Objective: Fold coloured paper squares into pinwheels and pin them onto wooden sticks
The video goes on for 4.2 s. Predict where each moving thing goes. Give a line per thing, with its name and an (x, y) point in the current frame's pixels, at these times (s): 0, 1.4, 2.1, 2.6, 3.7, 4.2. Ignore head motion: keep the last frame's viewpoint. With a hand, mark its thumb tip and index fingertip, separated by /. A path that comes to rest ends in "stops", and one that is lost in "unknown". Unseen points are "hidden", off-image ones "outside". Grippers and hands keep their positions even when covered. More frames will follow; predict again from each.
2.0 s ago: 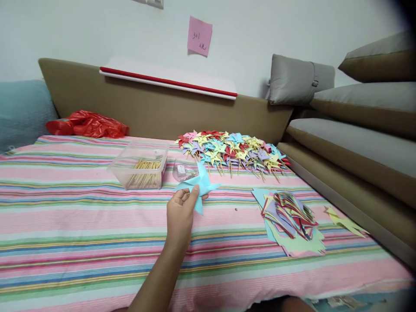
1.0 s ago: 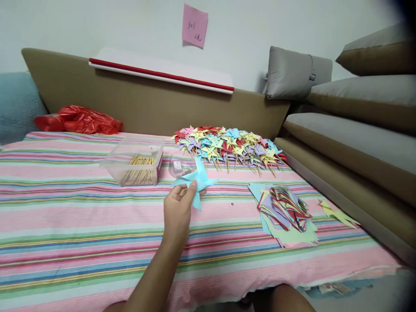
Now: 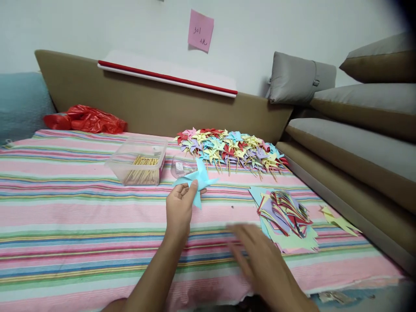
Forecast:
light blue paper pinwheel: (198, 179) (211, 187) (218, 190) (219, 191) (222, 192) (224, 193)
small metal pin: (232, 206) (215, 194) hidden hidden hidden hidden
left hand: (199, 180)/(197, 184) (212, 188)/(203, 203) (215, 195)/(215, 202) (216, 197)/(218, 204) (220, 199)/(222, 201) (219, 201)/(221, 200)
right hand: (231, 231)/(225, 219) (219, 194)/(216, 196) (221, 197)/(219, 198) (222, 198)/(220, 200) (224, 197)/(229, 196) (224, 198)/(221, 195)

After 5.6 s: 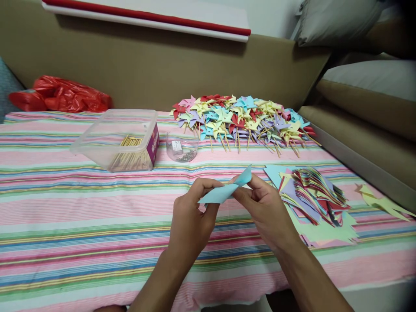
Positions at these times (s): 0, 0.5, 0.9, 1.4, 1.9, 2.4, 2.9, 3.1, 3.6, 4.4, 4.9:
light blue paper pinwheel: (228, 189) (230, 185) (229, 189) (223, 189) (225, 191) (227, 189) (212, 192) (224, 190) (244, 204) (245, 159) (256, 165)
wooden stick: hidden hidden hidden hidden hidden hidden hidden hidden hidden (114, 83) (203, 155)
left hand: (217, 195)/(222, 189) (222, 191)/(218, 196) (224, 192)/(212, 205) (215, 180)/(216, 191) (221, 185)/(224, 197) (220, 193)/(220, 208) (203, 209)/(206, 207) (153, 166)/(154, 157) (137, 147)/(130, 142) (114, 133)/(120, 123) (209, 175)/(212, 166)
right hand: (230, 185)/(230, 186) (229, 189)/(235, 197) (227, 190)/(228, 197) (228, 189)/(223, 196) (229, 191)/(222, 189) (230, 189)/(222, 188) (217, 194)/(210, 193) (228, 194)/(222, 193) (250, 207)/(245, 207) (253, 162)/(250, 171) (261, 169)/(256, 171)

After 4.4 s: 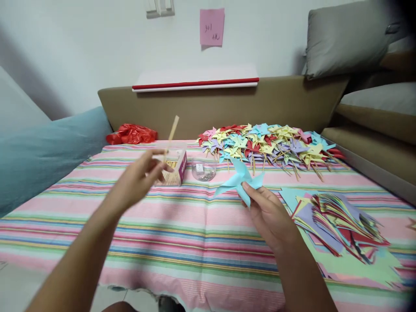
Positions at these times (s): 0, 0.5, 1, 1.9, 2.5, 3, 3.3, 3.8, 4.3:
light blue paper pinwheel: (241, 180) (255, 186) (244, 199) (239, 204) (239, 206) (239, 200) (240, 195) (217, 178) (205, 175)
small metal pin: hidden hidden hidden (238, 194) hidden hidden hidden (217, 177) (205, 175)
wooden stick: (170, 139) (217, 175) (229, 190) (233, 199) (234, 199) (228, 202) (224, 204) (219, 206) (214, 201)
left hand: (168, 163)/(170, 157) (220, 191)/(224, 184) (227, 199)/(232, 188) (232, 204)/(233, 208) (232, 207)/(233, 204) (229, 204)/(231, 208) (230, 204)/(230, 210) (221, 189)/(223, 195) (214, 185)/(216, 187)
right hand: (244, 183)/(247, 189) (256, 188)/(254, 190) (245, 196)/(240, 194) (244, 197)/(241, 194) (244, 197)/(242, 196) (243, 194)/(240, 194) (243, 190)/(243, 189) (236, 195)/(237, 209) (216, 211)/(220, 227)

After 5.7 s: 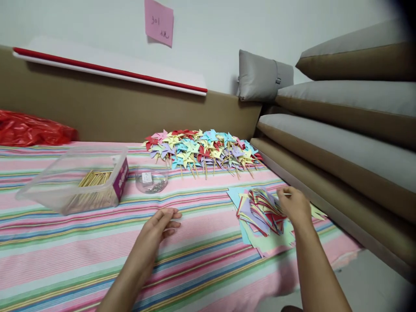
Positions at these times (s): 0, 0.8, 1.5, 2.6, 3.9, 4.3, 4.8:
purple paper square: hidden hidden (283, 171) (173, 209) (180, 204) (183, 206) (193, 208)
left hand: (173, 207)/(177, 213) (174, 208)/(175, 212) (172, 205)/(173, 209) (171, 206)/(173, 201) (184, 212)/(183, 215) (186, 214)/(181, 217) (191, 221)/(190, 206)
right hand: (278, 189)/(277, 190) (262, 192)/(265, 195) (290, 173)/(279, 171) (184, 226)/(179, 220) (188, 214)/(188, 219) (189, 212)/(194, 199) (195, 209)/(190, 210)

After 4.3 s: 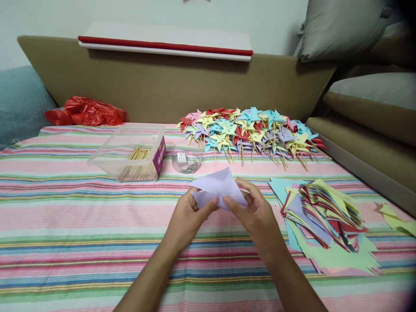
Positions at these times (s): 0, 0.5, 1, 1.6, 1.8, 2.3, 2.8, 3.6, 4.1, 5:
purple paper square: (218, 188) (231, 192) (230, 190) (232, 189) (233, 189) (227, 190) (206, 185) (219, 188) stops
left hand: (223, 198)/(217, 199) (229, 206)/(227, 189) (232, 208)/(233, 202) (234, 205)/(234, 204) (231, 203)/(233, 200) (225, 198)/(224, 201) (205, 187)/(203, 192) (219, 193)/(215, 199) stops
right hand: (227, 197)/(232, 183) (233, 194)/(227, 194) (235, 191)/(229, 195) (236, 192)/(231, 192) (236, 192)/(232, 191) (230, 193)/(224, 190) (228, 204)/(236, 187) (226, 197)/(226, 203) stops

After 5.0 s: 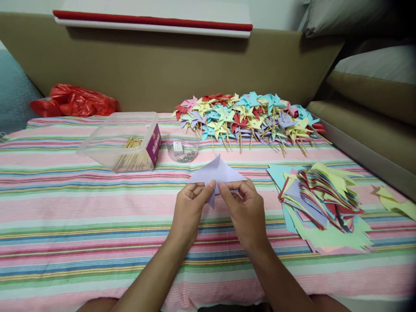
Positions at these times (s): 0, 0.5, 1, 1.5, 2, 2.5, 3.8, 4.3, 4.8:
purple paper square: (216, 176) (212, 174) (224, 185) (223, 184) (221, 184) (221, 183) (224, 188) (225, 176) (199, 174)
yellow paper square: (332, 174) (332, 174) (332, 174) (332, 174) (272, 158) (359, 141) (376, 196) stops
left hand: (217, 181)/(213, 188) (214, 179)/(209, 189) (224, 189)/(212, 199) (217, 184)/(204, 195) (214, 183)/(199, 195) (214, 184)/(202, 196) (222, 190)/(215, 198) (221, 185)/(218, 185) (197, 174)/(195, 178)
right hand: (221, 183)/(221, 189) (226, 181)/(237, 185) (224, 191)/(222, 190) (265, 173)/(264, 172) (275, 171)/(271, 177) (347, 164)/(341, 155) (222, 189)/(220, 193) (224, 180)/(221, 179) (215, 196)/(221, 178)

